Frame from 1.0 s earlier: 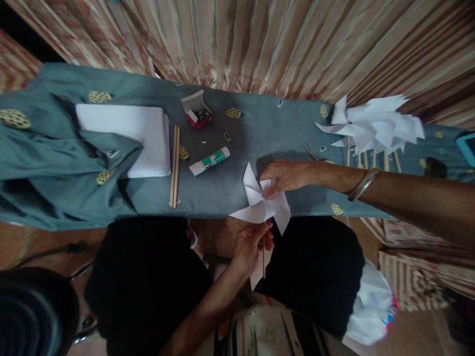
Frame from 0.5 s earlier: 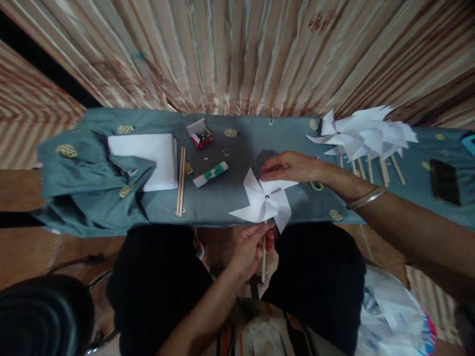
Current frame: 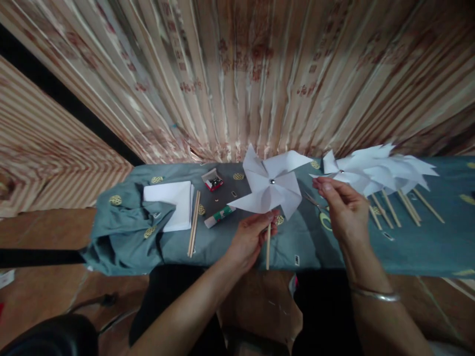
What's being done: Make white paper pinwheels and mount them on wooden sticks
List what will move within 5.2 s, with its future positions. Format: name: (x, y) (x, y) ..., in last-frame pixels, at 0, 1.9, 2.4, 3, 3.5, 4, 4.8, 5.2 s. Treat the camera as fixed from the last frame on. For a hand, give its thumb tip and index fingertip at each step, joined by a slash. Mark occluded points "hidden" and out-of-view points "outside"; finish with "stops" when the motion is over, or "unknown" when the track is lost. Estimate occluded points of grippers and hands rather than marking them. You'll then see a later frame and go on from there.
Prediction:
white paper pinwheel on a wooden stick: (272, 184) (261, 169) (262, 171) (264, 171) (267, 172) (271, 172) (266, 169) (266, 169)
left hand: (280, 213)/(279, 214) (267, 207)/(266, 205) (268, 209)/(267, 206) (270, 212)/(269, 208) (270, 214)/(269, 209) (269, 213)/(270, 208) (267, 210)/(268, 207) (267, 210)/(267, 206)

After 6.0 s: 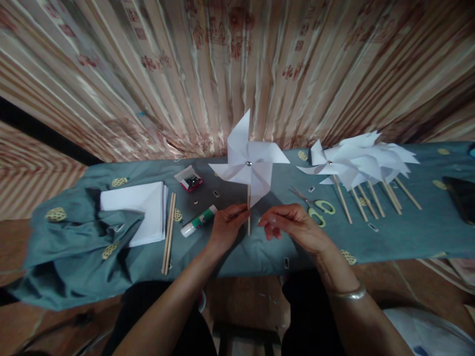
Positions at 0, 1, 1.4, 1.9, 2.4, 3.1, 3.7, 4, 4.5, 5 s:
white paper pinwheel on a wooden stick: (249, 166) (260, 170) (261, 171) (266, 174) (260, 170) (258, 170) (255, 168) (255, 169) (279, 181) (282, 185)
left hand: (251, 212)/(253, 210) (257, 218)/(258, 213) (256, 218)/(258, 211) (260, 222)/(262, 216) (257, 218)/(258, 213) (256, 218)/(257, 213) (256, 216)/(256, 211) (258, 218)/(258, 212) (264, 228)/(266, 223) (264, 230)/(267, 226)
right hand: (268, 214)/(261, 225) (265, 203)/(266, 196) (297, 183)/(297, 184) (293, 181)/(296, 174) (282, 189)/(287, 184) (268, 198)/(271, 194) (279, 191)/(279, 189) (285, 186)/(284, 183) (300, 177)/(293, 177) (305, 177)/(306, 184)

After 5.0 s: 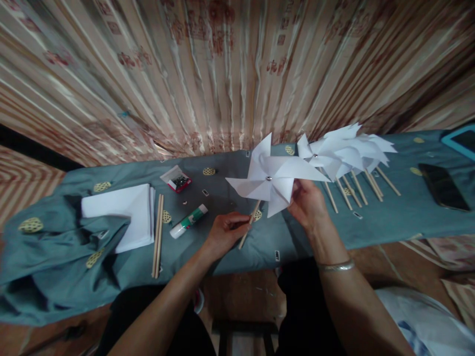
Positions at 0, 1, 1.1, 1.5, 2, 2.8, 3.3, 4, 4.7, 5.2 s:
white paper pinwheel on a wooden stick: (269, 180) (257, 171) (255, 170) (255, 171) (250, 171) (253, 173) (249, 174) (265, 186) (268, 191) (264, 188)
left hand: (253, 226)/(256, 221) (249, 221)/(249, 214) (249, 221)/(250, 214) (250, 220)/(250, 214) (250, 222)/(249, 215) (254, 221)/(254, 216) (251, 214)/(251, 217) (241, 218)/(243, 223) stops
right hand: (290, 172)/(291, 178) (276, 179)/(274, 178) (275, 180)/(274, 180) (272, 182)/(273, 183) (268, 185)/(267, 185) (253, 200)/(255, 193) (247, 205)/(249, 197) (309, 169)/(293, 160) (290, 169)/(288, 162) (275, 176)/(268, 170)

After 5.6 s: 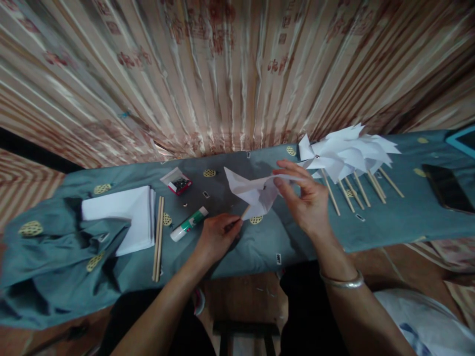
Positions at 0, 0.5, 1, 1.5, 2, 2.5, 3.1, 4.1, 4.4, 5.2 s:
white paper pinwheel on a wooden stick: (261, 191) (259, 183) (250, 176) (251, 176) (250, 175) (255, 179) (254, 177) (253, 177) (253, 177) (247, 174)
left hand: (241, 222)/(244, 225) (239, 219)/(242, 223) (239, 213)/(240, 219) (244, 220)/(244, 219) (243, 219)/(246, 213) (247, 223)/(249, 217) stops
right hand: (276, 181)/(271, 174) (281, 177)/(282, 166) (269, 186)/(267, 182) (261, 190)/(264, 189) (251, 200)/(249, 204) (286, 181)/(287, 176) (278, 188)/(276, 187) (268, 194)/(266, 199) (267, 194)/(266, 198) (278, 187)/(276, 193)

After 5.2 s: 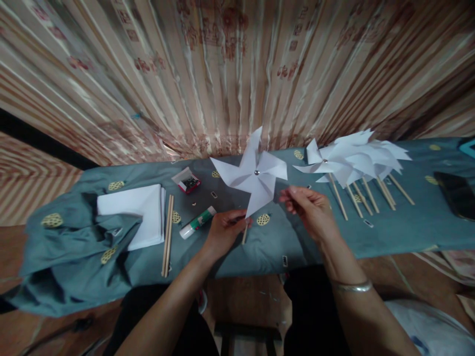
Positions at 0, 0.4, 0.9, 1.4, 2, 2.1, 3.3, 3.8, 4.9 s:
white paper pinwheel on a wooden stick: (256, 175) (269, 183) (272, 186) (274, 188) (272, 186) (272, 186) (285, 196) (281, 193) (274, 188)
left hand: (254, 219)/(254, 218) (262, 228)/(261, 228) (262, 230)/(261, 228) (266, 233)/(262, 231) (265, 232)/(263, 232) (265, 232)/(262, 234) (273, 245)/(265, 243) (270, 239)/(266, 233) (262, 233)/(262, 227)
right hand: (288, 188)/(285, 195) (295, 183)/(293, 180) (286, 196)/(286, 192) (287, 202)/(289, 196) (283, 201)/(287, 198) (283, 202)/(287, 197) (303, 188)/(295, 177) (294, 189)/(297, 181) (284, 188)/(283, 188)

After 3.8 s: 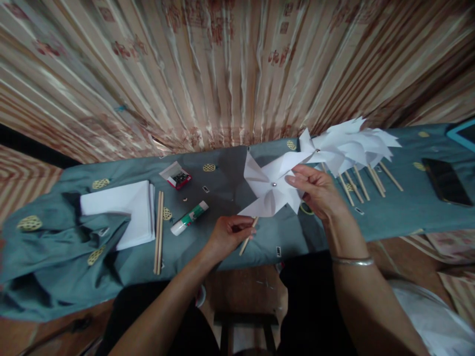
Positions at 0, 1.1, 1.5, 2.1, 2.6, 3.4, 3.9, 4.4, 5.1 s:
white paper pinwheel on a wooden stick: (273, 185) (266, 180) (266, 180) (256, 175) (257, 173) (264, 177) (259, 174) stops
left hand: (262, 232)/(259, 226) (255, 225)/(255, 220) (255, 225)/(255, 220) (253, 219)/(251, 214) (250, 220)/(249, 214) (254, 224)/(252, 216) stops
right hand: (286, 180)/(289, 172) (276, 180)/(274, 180) (272, 182)/(272, 176) (268, 188)/(265, 189) (297, 172)/(299, 169) (286, 174)/(287, 170) (279, 182)/(279, 177) (277, 183)/(278, 179) (266, 192)/(268, 190)

